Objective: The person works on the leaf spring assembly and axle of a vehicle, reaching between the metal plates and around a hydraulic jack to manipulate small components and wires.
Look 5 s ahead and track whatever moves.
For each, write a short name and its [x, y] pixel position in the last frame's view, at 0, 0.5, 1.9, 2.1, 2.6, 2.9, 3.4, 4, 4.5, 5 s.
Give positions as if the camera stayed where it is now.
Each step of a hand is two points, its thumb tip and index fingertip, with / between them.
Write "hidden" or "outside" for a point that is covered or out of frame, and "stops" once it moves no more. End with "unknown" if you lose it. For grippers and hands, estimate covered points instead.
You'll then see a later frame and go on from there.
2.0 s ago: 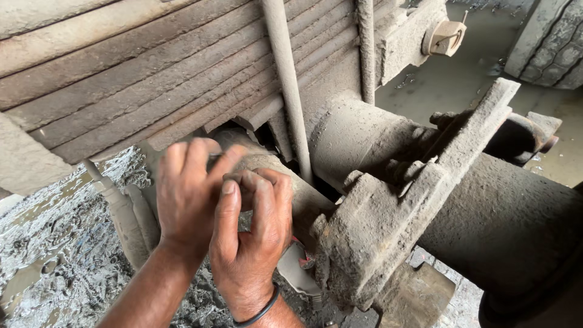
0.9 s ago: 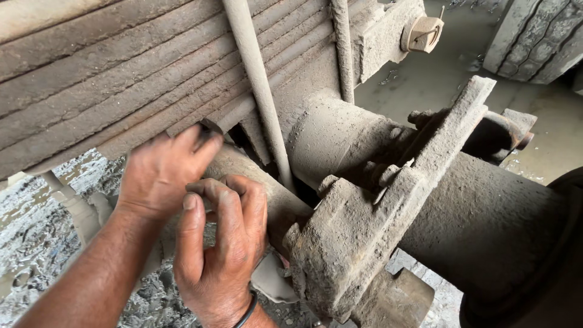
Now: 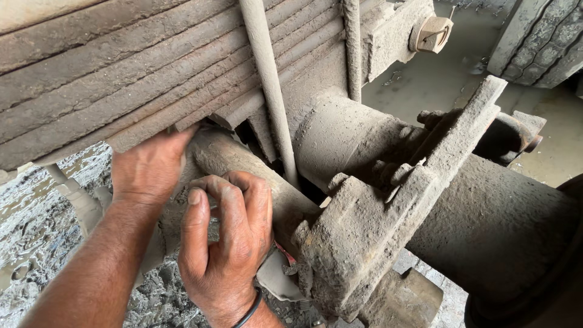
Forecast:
small flat metal scraping tool: hidden hidden hidden hidden [197, 173] [191, 178] [190, 161] [201, 155] [209, 151] [200, 183]
left hand: [182, 150]/[193, 127] [165, 157]/[168, 147] [202, 217]/[194, 213] [197, 205]/[192, 194] [207, 211]/[196, 189] [219, 223]/[193, 185] [226, 224]/[208, 201] [198, 231]/[158, 201] [207, 233]/[174, 199] [205, 233]/[175, 201]
right hand: [200, 196]/[204, 185] [201, 193]/[203, 186] [200, 191]/[206, 190] [191, 201]/[203, 189] [198, 208]/[210, 185] [202, 204]/[208, 175] [205, 191]/[201, 162] [219, 185]/[231, 149] [218, 176]/[218, 153] [217, 196]/[203, 173]

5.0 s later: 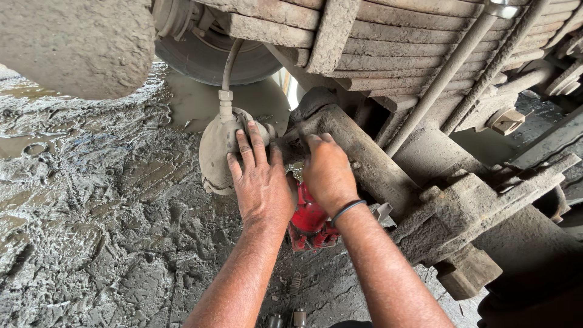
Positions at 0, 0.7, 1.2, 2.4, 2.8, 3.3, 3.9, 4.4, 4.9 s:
small flat metal scraping tool: [303, 139] [308, 146] [306, 168] [330, 157] [331, 153] hidden hidden hidden [356, 143]
left hand: [284, 179]/[272, 144] [287, 180]/[270, 142] [292, 181]/[266, 138] [280, 178]/[278, 143] [278, 185]/[277, 145] [288, 178]/[277, 145] [288, 176]/[277, 144] [295, 178]/[279, 147] [322, 186]/[315, 150]
right hand: [312, 154]/[310, 133] [316, 155]/[313, 138] [302, 181]/[311, 158] [320, 171]/[327, 156] [331, 161]/[332, 143] [356, 142]/[346, 139] [380, 141]/[353, 140] [375, 151]/[365, 136] [363, 144]/[362, 137]

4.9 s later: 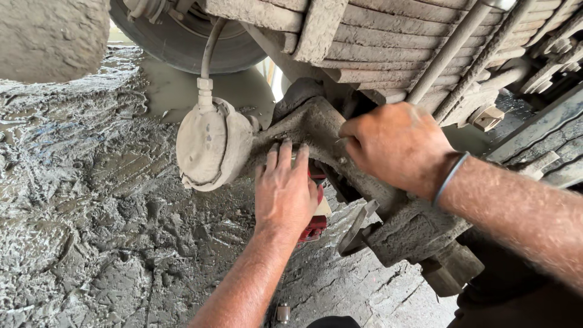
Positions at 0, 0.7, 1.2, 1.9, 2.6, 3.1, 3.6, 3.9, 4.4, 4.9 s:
small flat metal scraping tool: [342, 140] [390, 145] [73, 83] hidden hidden hidden hidden hidden hidden hidden
left hand: [306, 184]/[299, 146] [312, 188]/[298, 145] [316, 193]/[304, 143] [309, 187]/[307, 135] [304, 186]/[310, 131] [307, 187]/[307, 133] [309, 197]/[303, 136] [312, 199]/[301, 137] [317, 197]/[304, 138] [312, 197]/[301, 139]
right hand: [349, 141]/[348, 134] [349, 156]/[345, 141] [349, 161]/[347, 146] [348, 141]/[358, 129] unknown

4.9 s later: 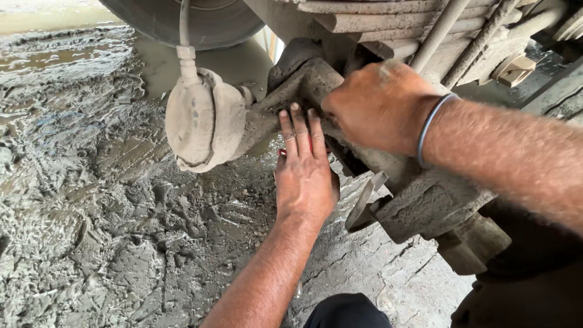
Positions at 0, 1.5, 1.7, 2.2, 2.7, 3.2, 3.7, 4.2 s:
left hand: [321, 176]/[305, 110] [336, 162]/[309, 118] [342, 156]/[313, 115] [315, 171]/[308, 121] [351, 177]/[304, 119] [347, 178]/[304, 117] [335, 177]/[307, 122] [335, 173]/[312, 119]
right hand: [343, 117]/[346, 109] [348, 128]/[337, 110] [332, 117]/[322, 102] [350, 128]/[345, 118] [345, 120]/[323, 101] [356, 118]/[345, 99] [348, 133]/[340, 117] [350, 122]/[345, 109]

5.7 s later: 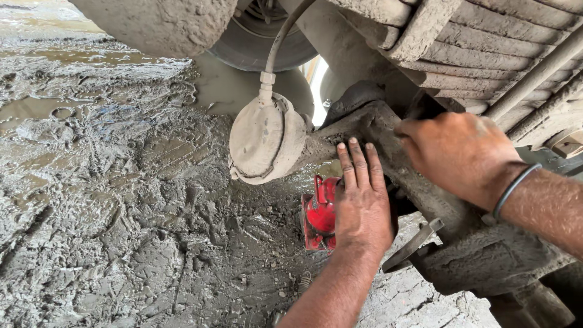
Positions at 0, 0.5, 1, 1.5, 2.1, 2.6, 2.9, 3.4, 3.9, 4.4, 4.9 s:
small flat metal scraping tool: hidden [407, 132] [396, 124] [385, 117] hidden hidden hidden hidden hidden hidden hidden
left hand: [369, 211]/[365, 145] [374, 209]/[366, 145] [375, 209]/[368, 145] [372, 212]/[367, 146] [376, 210]/[368, 145] [365, 212]/[368, 145] [367, 209]/[368, 143] [388, 206]/[359, 144] [376, 184]/[351, 142] [371, 183]/[357, 150] [372, 191]/[354, 149]
right hand: [409, 142]/[407, 127] [417, 142]/[412, 127] [398, 132]/[396, 115] [391, 126]/[391, 112] [389, 139]/[391, 125] [418, 151]/[416, 139] [407, 151]/[411, 139] [391, 140]/[394, 135] [396, 153]/[394, 142] [411, 161]/[404, 152] [419, 172]/[407, 149]

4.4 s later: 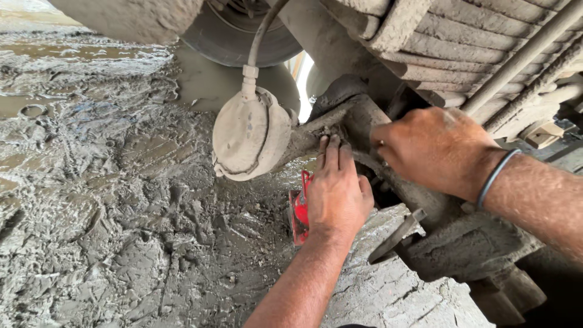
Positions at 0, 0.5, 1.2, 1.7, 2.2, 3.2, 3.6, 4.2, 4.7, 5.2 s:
left hand: [356, 177]/[341, 145] [357, 185]/[338, 144] [354, 189]/[342, 145] [355, 186]/[341, 142] [357, 186]/[341, 140] [357, 184]/[341, 140] [358, 185]/[342, 139] [360, 186]/[339, 141] [336, 164]/[330, 139] [328, 159]/[320, 133]
right hand: [393, 154]/[387, 145] [402, 164]/[390, 143] [386, 157]/[382, 138] [382, 153]/[380, 145] [394, 143]/[379, 132] [371, 115]/[370, 105] [368, 128]/[371, 121] [390, 149]/[388, 142] [386, 157]/[380, 139] [350, 136]/[344, 115]

